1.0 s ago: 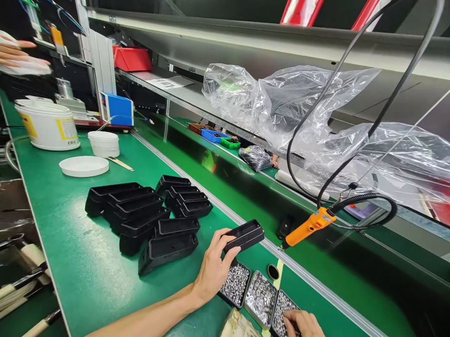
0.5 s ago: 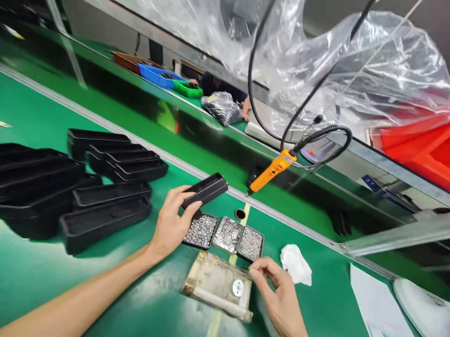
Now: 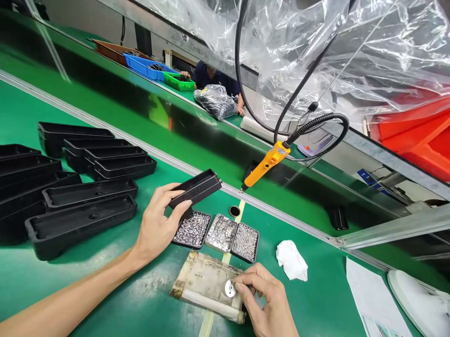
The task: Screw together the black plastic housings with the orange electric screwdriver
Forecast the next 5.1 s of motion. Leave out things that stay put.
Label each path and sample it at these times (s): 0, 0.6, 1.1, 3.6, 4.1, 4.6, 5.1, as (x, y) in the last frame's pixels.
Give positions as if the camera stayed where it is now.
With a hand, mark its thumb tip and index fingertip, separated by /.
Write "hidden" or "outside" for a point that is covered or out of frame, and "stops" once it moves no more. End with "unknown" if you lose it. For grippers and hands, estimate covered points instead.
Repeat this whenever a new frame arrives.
black plastic housing: (195, 190) (196, 190) (197, 191) (260, 275) (245, 282) (231, 288) (230, 290)
left hand: (188, 201)/(188, 196) (189, 202)/(188, 195) (190, 201)/(189, 195) (244, 277)/(248, 223) (221, 285)/(232, 249) (204, 301)/(224, 257) (203, 304)/(219, 261)

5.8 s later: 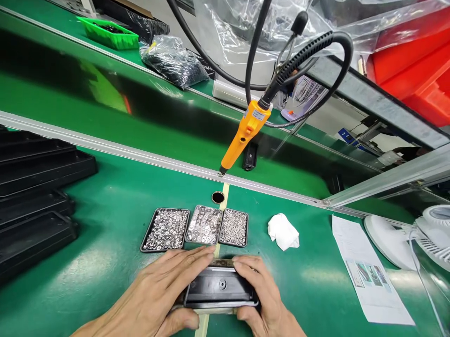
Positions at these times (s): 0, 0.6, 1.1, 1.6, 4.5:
black plastic housing: (221, 286) (222, 289) (255, 251) (258, 256) (222, 285)
left hand: (199, 314)/(212, 258) (184, 327)/(202, 249) (219, 281)/(225, 288) (220, 282)/(227, 288) (206, 248)/(204, 248)
right hand: (242, 326)/(238, 266) (244, 325)/(239, 272) (274, 263)/(269, 240) (278, 269)/(272, 245) (260, 261)/(253, 243)

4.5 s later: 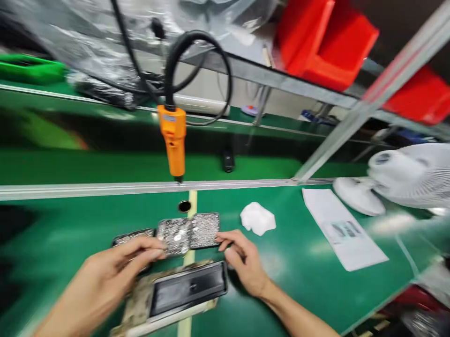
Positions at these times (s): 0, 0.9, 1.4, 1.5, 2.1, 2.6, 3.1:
small metal washer: hidden (169, 289) (172, 288) (173, 287) (175, 293) (176, 297) (185, 290)
left hand: (154, 259)/(158, 260) (148, 294)/(171, 290) (164, 288)/(176, 287) (164, 285)/(174, 288) (165, 287)/(173, 298) (153, 312)/(177, 293) outside/(185, 290)

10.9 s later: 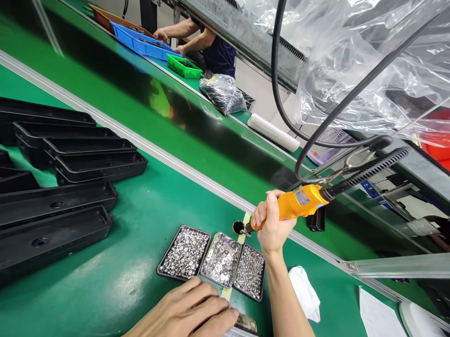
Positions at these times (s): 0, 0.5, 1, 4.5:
orange electric screwdriver: (290, 206) (287, 206) (308, 209) (274, 178)
white wiping cloth: (304, 292) (304, 292) (304, 292) (269, 266)
right hand: (271, 192)/(271, 196) (269, 192)/(269, 197) (290, 194)/(289, 199) (300, 292)/(292, 290)

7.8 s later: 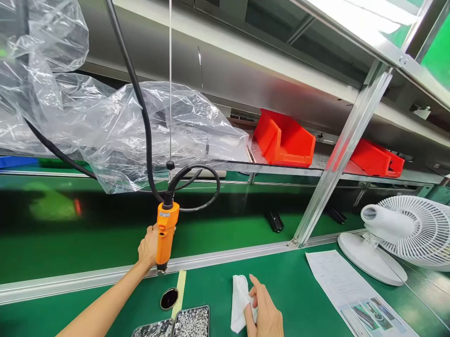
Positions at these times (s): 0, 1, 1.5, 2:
white wiping cloth: (241, 302) (242, 313) (243, 320) (251, 314)
left hand: (173, 228)/(163, 228) outside unknown

